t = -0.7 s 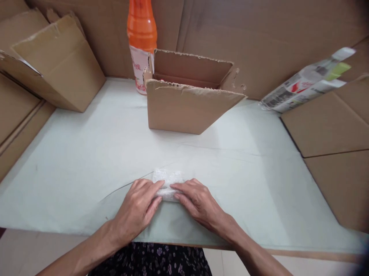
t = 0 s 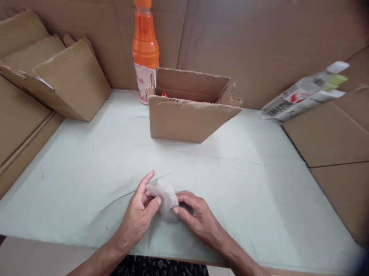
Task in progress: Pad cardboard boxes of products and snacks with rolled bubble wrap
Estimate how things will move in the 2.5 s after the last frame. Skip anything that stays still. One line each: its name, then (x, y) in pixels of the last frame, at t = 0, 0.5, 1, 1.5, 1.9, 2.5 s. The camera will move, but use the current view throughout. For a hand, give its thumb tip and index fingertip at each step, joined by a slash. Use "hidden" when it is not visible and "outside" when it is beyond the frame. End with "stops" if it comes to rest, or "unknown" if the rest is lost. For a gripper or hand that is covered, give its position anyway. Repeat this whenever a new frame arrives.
bubble wrap sheet: (165, 199) (176, 193) (180, 192) (203, 93) (178, 121) hidden
left hand: (158, 195)/(152, 172) (166, 201)/(169, 186) (173, 187)/(181, 180) (163, 130)/(173, 129) (163, 126)/(173, 125) (170, 130)/(162, 113)
right hand: (174, 206)/(172, 207) (183, 187)/(182, 189) (191, 191)/(187, 195) (215, 82)/(213, 86) (187, 120)/(186, 127) (212, 131)/(215, 124)

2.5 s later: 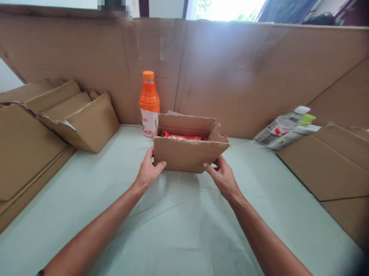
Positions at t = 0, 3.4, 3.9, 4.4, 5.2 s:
open cardboard box of red snack packs: (186, 146) (70, 163) stops
torn-flap cardboard box of snack bags: (352, 219) (352, 219) (352, 219) (201, 189) (193, 158)
left hand: (168, 163)/(161, 147) (171, 237)/(177, 229) (165, 252)/(173, 243) (157, 225)/(155, 205) (159, 176)/(159, 167)

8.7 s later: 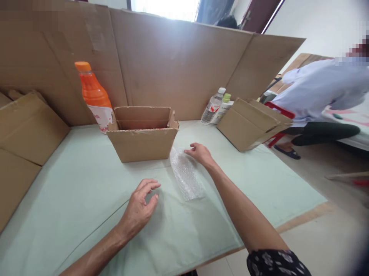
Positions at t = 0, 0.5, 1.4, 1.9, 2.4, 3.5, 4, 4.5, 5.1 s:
torn-flap cardboard box of snack bags: (144, 136) (144, 136) (144, 136) (144, 136) (144, 136) (144, 136) (144, 136) (149, 133) (61, 129)
bubble wrap sheet: (187, 175) (177, 180) (133, 215) (135, 193) (136, 190) (127, 205) (137, 183) (122, 117) hidden
left hand: (155, 194)/(161, 187) (169, 194)/(157, 168) (137, 232)/(142, 216) (125, 219)/(127, 207) (136, 219)/(146, 212) (135, 209)/(132, 194) (123, 163)/(125, 144) (121, 154)/(129, 151) (115, 156)/(104, 138)
right hand: (186, 152)/(188, 149) (199, 164)/(203, 166) (148, 202)/(141, 201) (153, 207)/(149, 193) (154, 211)/(150, 195) (149, 209)/(146, 205) (161, 190)/(158, 191) (154, 126)/(154, 128) unknown

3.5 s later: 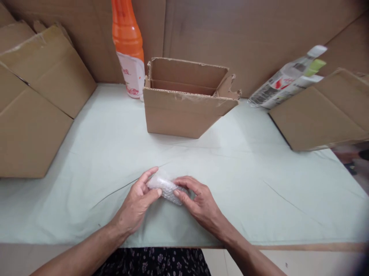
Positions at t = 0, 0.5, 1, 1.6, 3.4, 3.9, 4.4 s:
torn-flap cardboard box of snack bags: (184, 100) (184, 100) (189, 105) (83, 83) stops
cardboard box holding a white product carton: (320, 113) (320, 113) (320, 113) (320, 113) (320, 113) (334, 114) (261, 129)
bubble wrap sheet: (165, 188) (189, 173) (198, 95) hidden hidden hidden hidden
left hand: (163, 186)/(157, 169) (160, 135)/(169, 110) (155, 124)/(166, 122) (145, 125)/(136, 100) unknown
right hand: (177, 190)/(172, 184) (197, 175)/(193, 176) (206, 92)/(206, 95) unknown

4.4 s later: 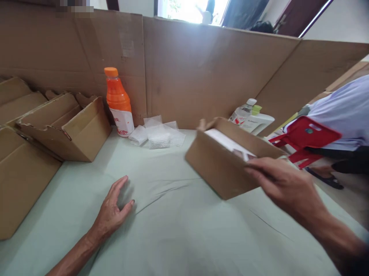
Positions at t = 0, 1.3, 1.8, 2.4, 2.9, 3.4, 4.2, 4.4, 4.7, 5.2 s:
cardboard box holding a white product carton: (231, 159) hidden hidden (103, 185) (110, 182) (112, 181) (105, 180) (106, 179) (138, 147) (146, 142)
bubble wrap sheet: (138, 136) (132, 130) (192, 164) (190, 169) stops
bubble wrap sheet: hidden hidden hidden (170, 136) (168, 132) (168, 133) (189, 167) (189, 167) hidden hidden
right hand: (250, 167)/(242, 165) (136, 128)/(136, 127) (202, 155)/(206, 157) (168, 186)/(158, 175) (162, 138)/(159, 138) (163, 133)/(166, 132) (201, 173)/(202, 169) (170, 196)/(165, 178) (169, 171)/(165, 155) (174, 170)/(172, 152)

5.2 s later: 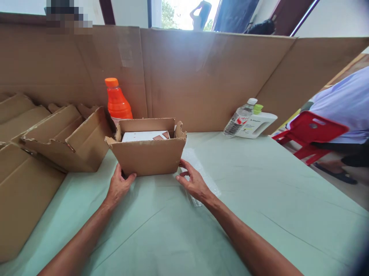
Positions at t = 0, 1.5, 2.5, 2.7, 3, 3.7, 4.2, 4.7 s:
bubble wrap sheet: (201, 175) (184, 232) (181, 223) (182, 222) (178, 228) (193, 211) (197, 232) (191, 233)
left hand: (136, 169)/(129, 160) (161, 269)/(171, 245) outside/(176, 245) outside/(178, 253) (163, 268)/(174, 274) (170, 219)/(175, 200) (169, 251)/(184, 234) (175, 243)/(177, 223)
right hand: (179, 175)/(175, 157) (189, 184)/(186, 180) (187, 168)/(185, 168) (185, 167)/(183, 166) (198, 218)/(193, 200) (210, 237)/(211, 215) (202, 249)/(191, 243) (199, 254)/(187, 242)

